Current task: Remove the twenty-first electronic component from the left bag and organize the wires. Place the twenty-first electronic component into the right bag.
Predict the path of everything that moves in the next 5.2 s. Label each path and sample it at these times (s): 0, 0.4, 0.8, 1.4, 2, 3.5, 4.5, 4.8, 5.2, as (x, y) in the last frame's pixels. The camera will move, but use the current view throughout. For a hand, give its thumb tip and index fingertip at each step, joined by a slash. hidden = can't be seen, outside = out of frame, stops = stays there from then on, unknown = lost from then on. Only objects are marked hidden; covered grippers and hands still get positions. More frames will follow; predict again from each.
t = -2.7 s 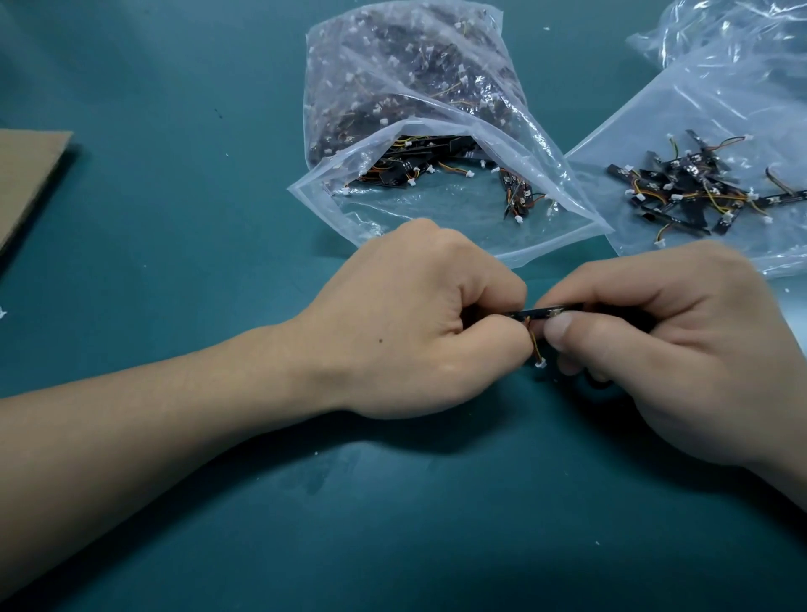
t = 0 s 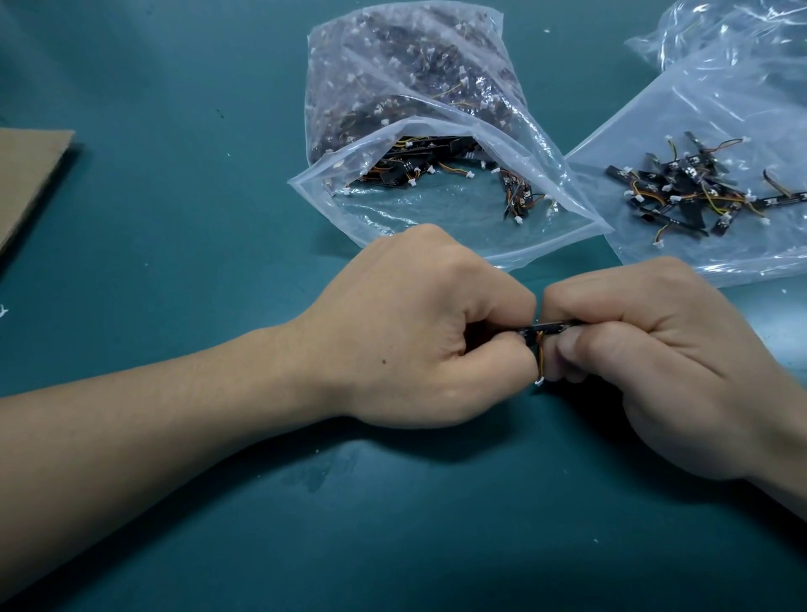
black circuit strip with orange wires: (542, 329) (537, 325) (533, 324) (533, 328) (529, 325) (533, 317) (682, 125) (602, 183) (602, 183)
black circuit strip with orange wires: hidden hidden hidden hidden hidden hidden (510, 344) (515, 343) (534, 328)
left hand: (519, 324)/(463, 326) (511, 313)/(460, 316) (507, 322)/(444, 318) (500, 322)/(458, 337) (493, 322)/(444, 317) (498, 300)/(456, 323) (499, 220)/(496, 273) (547, 388)/(524, 344) (528, 308)/(556, 289)
right hand: (561, 332)/(566, 371) (562, 323)/(566, 370) (557, 325)/(561, 367) (558, 328)/(561, 370) (558, 325)/(566, 366) (549, 307)/(568, 373) (700, 159)/(584, 263) (545, 288)/(584, 372) (596, 238)/(566, 296)

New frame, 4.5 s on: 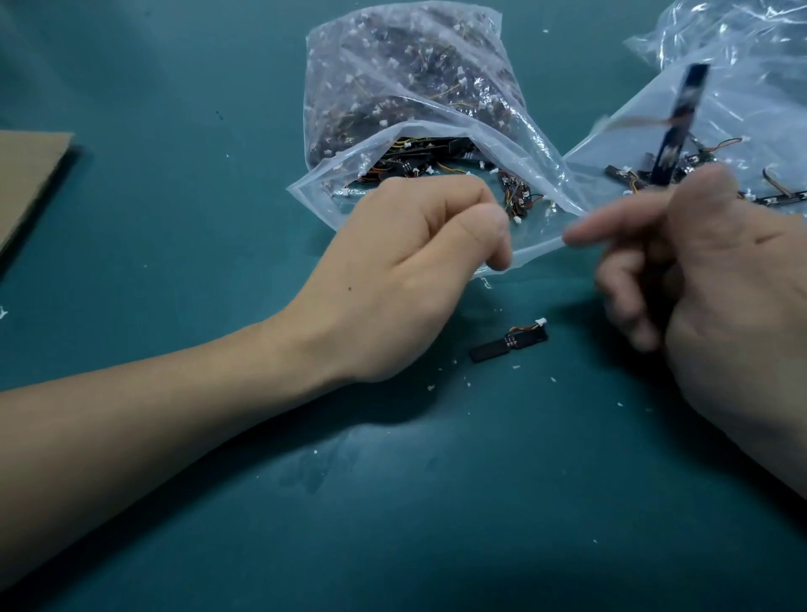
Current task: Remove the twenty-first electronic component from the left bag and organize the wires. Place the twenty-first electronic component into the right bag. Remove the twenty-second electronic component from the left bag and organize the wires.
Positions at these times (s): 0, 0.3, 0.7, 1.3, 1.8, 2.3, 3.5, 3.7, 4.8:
black circuit strip with orange wires: (678, 125) (599, 184) stops
black circuit strip with orange wires: (508, 344) (513, 344) (532, 329) (553, 247) (560, 259) (549, 283) (540, 306) (540, 309) (536, 312)
left hand: (497, 220)/(493, 274) (545, 389)/(522, 345) (526, 309)/(554, 289) (520, 255)/(523, 276) (515, 259)/(516, 288) (505, 293)/(485, 307) (507, 312)/(488, 343) (502, 312)/(480, 344) (497, 313)/(453, 335)
right hand: (696, 159)/(581, 264) (542, 289)/(583, 373) (594, 238)/(564, 297) (583, 225)/(578, 258) (571, 261)/(535, 297) (564, 280)/(545, 332) (561, 312)/(544, 349) (558, 314)/(549, 352) (555, 317)/(549, 360)

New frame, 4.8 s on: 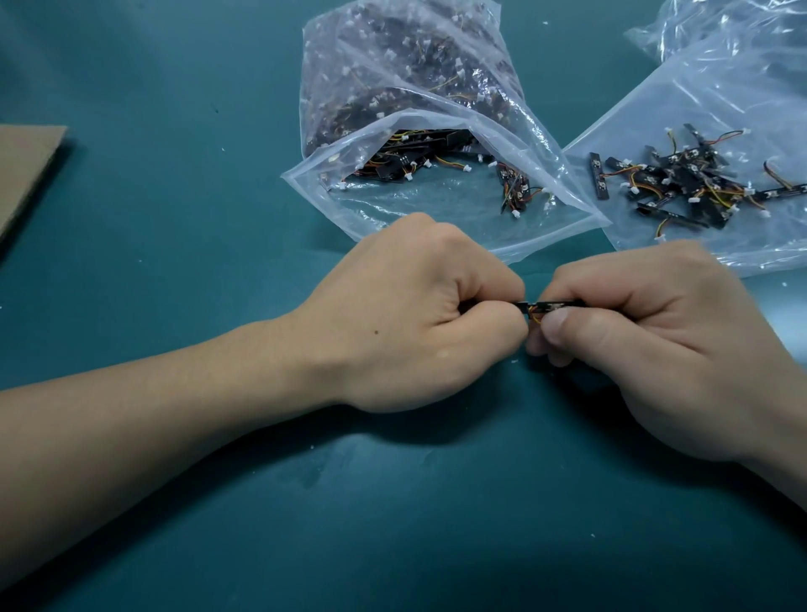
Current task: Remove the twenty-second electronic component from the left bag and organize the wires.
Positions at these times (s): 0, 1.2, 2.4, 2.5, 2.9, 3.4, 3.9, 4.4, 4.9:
black circuit strip with orange wires: (535, 307) (533, 305) (528, 295) (525, 298) (527, 294) (519, 302) (516, 338) (520, 334) (675, 139)
left hand: (495, 308)/(451, 329) (506, 304)/(447, 322) (494, 284)/(462, 316) (490, 284)/(456, 308) (491, 285)/(476, 338) (496, 279)/(446, 312) (492, 316)/(437, 329) (487, 307)/(436, 320) (461, 221)/(477, 215)
right hand: (554, 312)/(548, 355) (550, 308)/(555, 353) (545, 289)/(538, 336) (561, 277)/(534, 313) (551, 286)/(564, 334) (556, 299)/(574, 348) (529, 346)/(564, 377) (545, 338)/(582, 381) (569, 243)/(525, 286)

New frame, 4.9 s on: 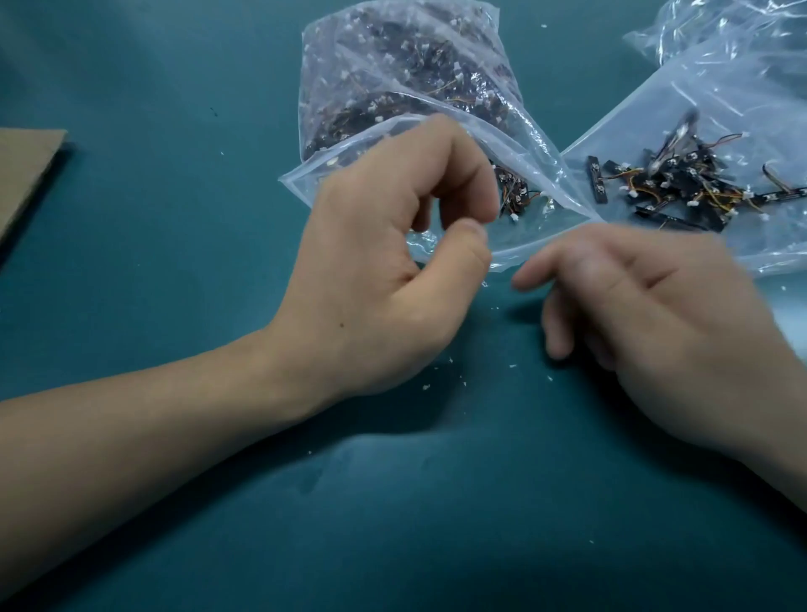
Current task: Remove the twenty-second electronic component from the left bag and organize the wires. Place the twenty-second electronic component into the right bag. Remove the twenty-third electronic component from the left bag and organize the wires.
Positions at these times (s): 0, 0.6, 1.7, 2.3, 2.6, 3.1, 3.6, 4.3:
black circuit strip with orange wires: (672, 143) (692, 157) stops
black circuit strip with orange wires: hidden hidden hidden (474, 217) (452, 251) (497, 306) (497, 310) (520, 288)
black circuit strip with orange wires: hidden hidden hidden (484, 223) (489, 246) stops
left hand: (458, 225)/(474, 218) (490, 289)/(513, 220) (492, 269)/(534, 199) (443, 276)/(473, 265) (441, 263)/(471, 240) (501, 327)/(512, 236) (496, 287)/(492, 250) (498, 291)/(498, 333)
right hand: (566, 247)/(523, 289) (508, 326)/(507, 341) (512, 324)/(518, 327) (511, 328)/(508, 337) (509, 326)/(507, 332) (512, 304)/(500, 313) (527, 302)/(529, 334) (556, 281)/(540, 317)

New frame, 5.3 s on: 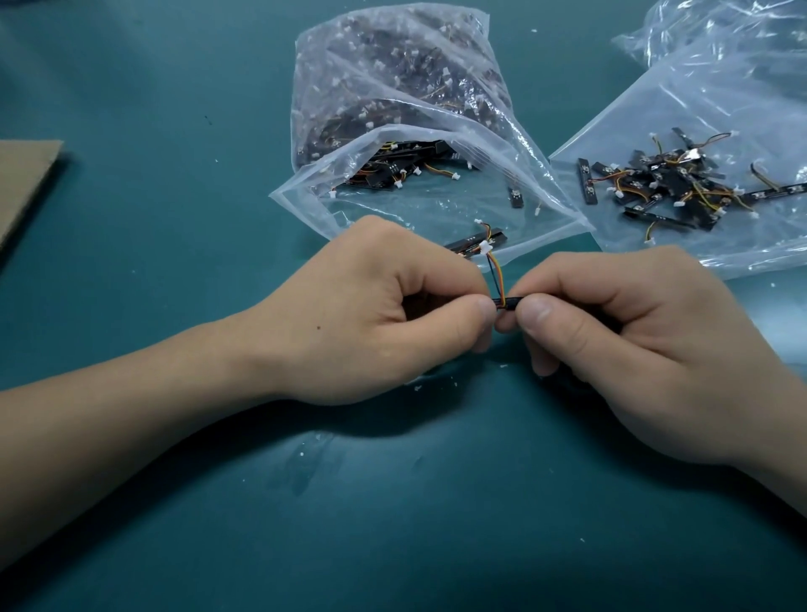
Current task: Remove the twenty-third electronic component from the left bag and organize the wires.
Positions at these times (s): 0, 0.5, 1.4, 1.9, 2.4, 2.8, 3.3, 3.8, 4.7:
black circuit strip with orange wires: (504, 303) (502, 298) (504, 323) (501, 319) (494, 322) (492, 321) (489, 330) (492, 324) (498, 327)
left hand: (476, 303)/(465, 349) (477, 298)/(463, 339) (479, 329)/(458, 353) (467, 319)/(440, 343) (445, 318)/(422, 345) (450, 323)/(415, 338) (452, 320)/(399, 331) (459, 326)/(419, 345) (473, 328)/(430, 351)
right hand: (528, 296)/(502, 328) (523, 293)/(499, 328) (523, 330)/(502, 363) (518, 326)/(512, 364) (513, 329)/(507, 363) (509, 329)/(506, 366) (504, 338)/(498, 367) (508, 333)/(499, 362) (513, 341)/(530, 375)

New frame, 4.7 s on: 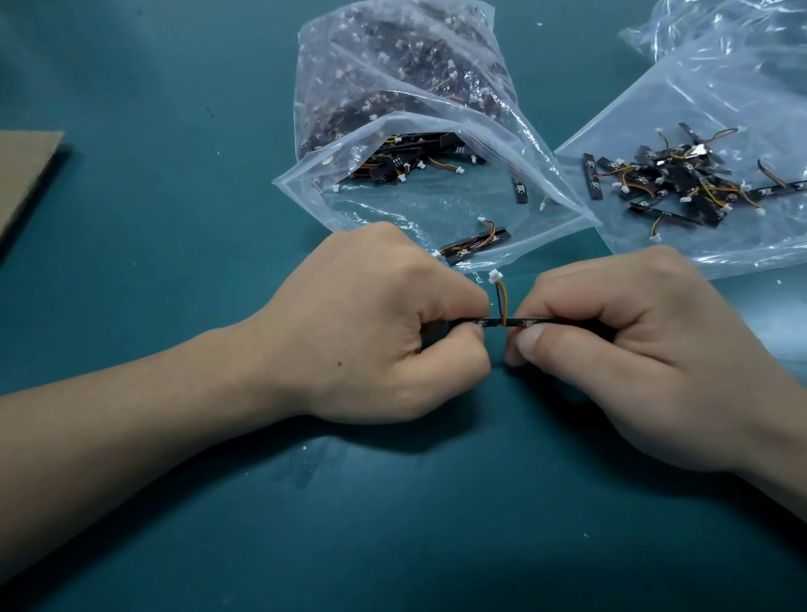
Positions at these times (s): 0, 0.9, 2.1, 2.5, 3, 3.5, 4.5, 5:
black circuit strip with orange wires: (503, 322) (502, 320) (501, 320) (500, 314) (499, 319) (500, 314) (502, 303) (503, 307)
left hand: (479, 322)/(435, 345) (488, 318)/(439, 347) (478, 321)/(438, 345) (478, 322)/(435, 342) (480, 323)/(438, 348) (481, 319)/(441, 344) (473, 307)/(432, 340) (472, 285)/(419, 325)
right hand: (518, 336)/(534, 370) (516, 329)/(524, 364) (517, 330)/(536, 366) (519, 319)/(523, 353) (518, 327)/(525, 362) (513, 315)/(515, 352) (524, 300)/(524, 352) (527, 306)/(531, 367)

